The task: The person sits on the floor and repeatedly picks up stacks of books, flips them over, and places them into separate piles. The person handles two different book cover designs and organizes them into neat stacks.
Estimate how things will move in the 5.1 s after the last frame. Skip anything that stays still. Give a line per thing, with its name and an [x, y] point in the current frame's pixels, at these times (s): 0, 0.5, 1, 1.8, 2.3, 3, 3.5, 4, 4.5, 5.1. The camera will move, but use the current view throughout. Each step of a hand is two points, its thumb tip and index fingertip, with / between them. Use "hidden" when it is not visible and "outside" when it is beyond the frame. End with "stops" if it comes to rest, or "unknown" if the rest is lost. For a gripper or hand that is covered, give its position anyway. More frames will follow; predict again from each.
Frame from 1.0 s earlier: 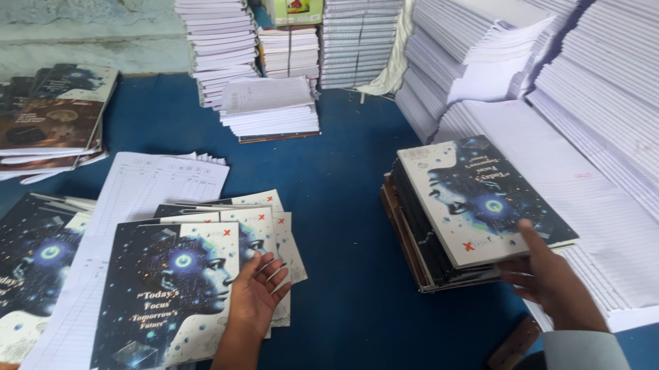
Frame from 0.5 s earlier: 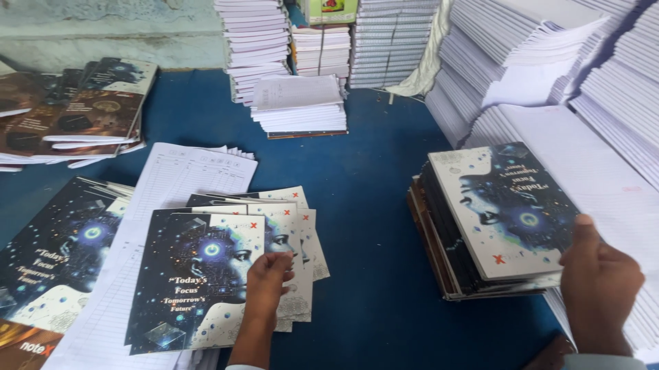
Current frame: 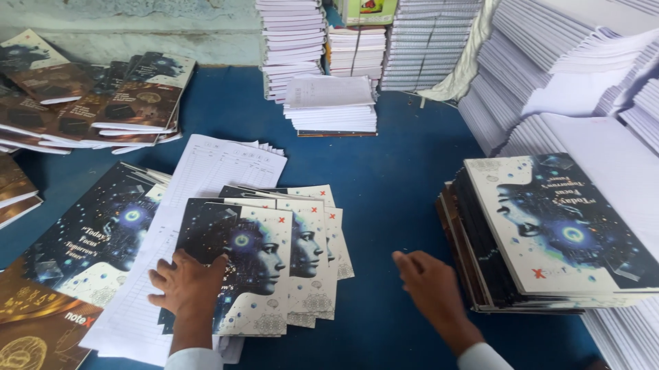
bundle of blue face-cover notebooks: [252, 262] [268, 260] [298, 263] [322, 265] [370, 218] [365, 248] [361, 252] [353, 252] stops
left hand: [227, 260]/[179, 256] [243, 265]/[191, 256] [265, 256]/[243, 267] [290, 268]/[287, 256] [325, 262]/[319, 246] [329, 275]/[307, 221] [335, 246]/[303, 217] [332, 255]/[304, 221] [335, 262]/[309, 230] [311, 283]/[306, 272]
right hand: [398, 254]/[401, 275] [352, 262]/[373, 248] [341, 262]/[358, 260] [366, 269]/[392, 250] [408, 245]/[411, 232] [404, 253]/[398, 228] [405, 246]/[398, 235] [397, 250]/[392, 228] [393, 256]/[387, 233] [392, 251]/[384, 235]

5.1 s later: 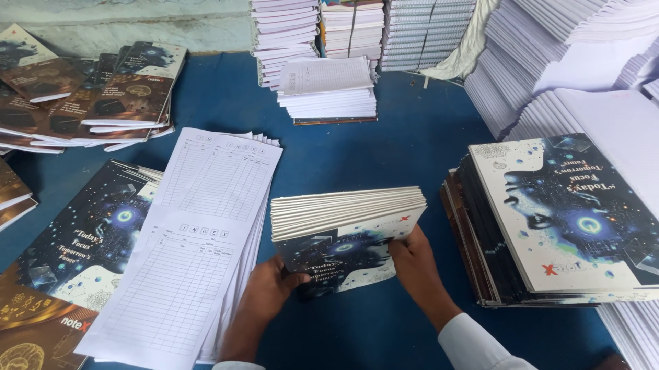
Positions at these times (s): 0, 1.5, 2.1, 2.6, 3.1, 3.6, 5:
bundle of blue face-cover notebooks: [347, 243] [567, 198] [559, 214] [533, 223] [531, 225] [526, 220] [538, 224]
left hand: [307, 280]/[302, 267] [553, 209]/[536, 211] [539, 224]/[522, 226] [546, 222]/[503, 179] [554, 193]/[508, 159] [547, 191]/[502, 158] [432, 284]/[426, 275]
right hand: [392, 243]/[382, 227] outside/[653, 216] [605, 189]/[614, 160] [559, 208]/[570, 180] [557, 209]/[568, 181] [555, 207]/[564, 179] [610, 286]/[596, 288]

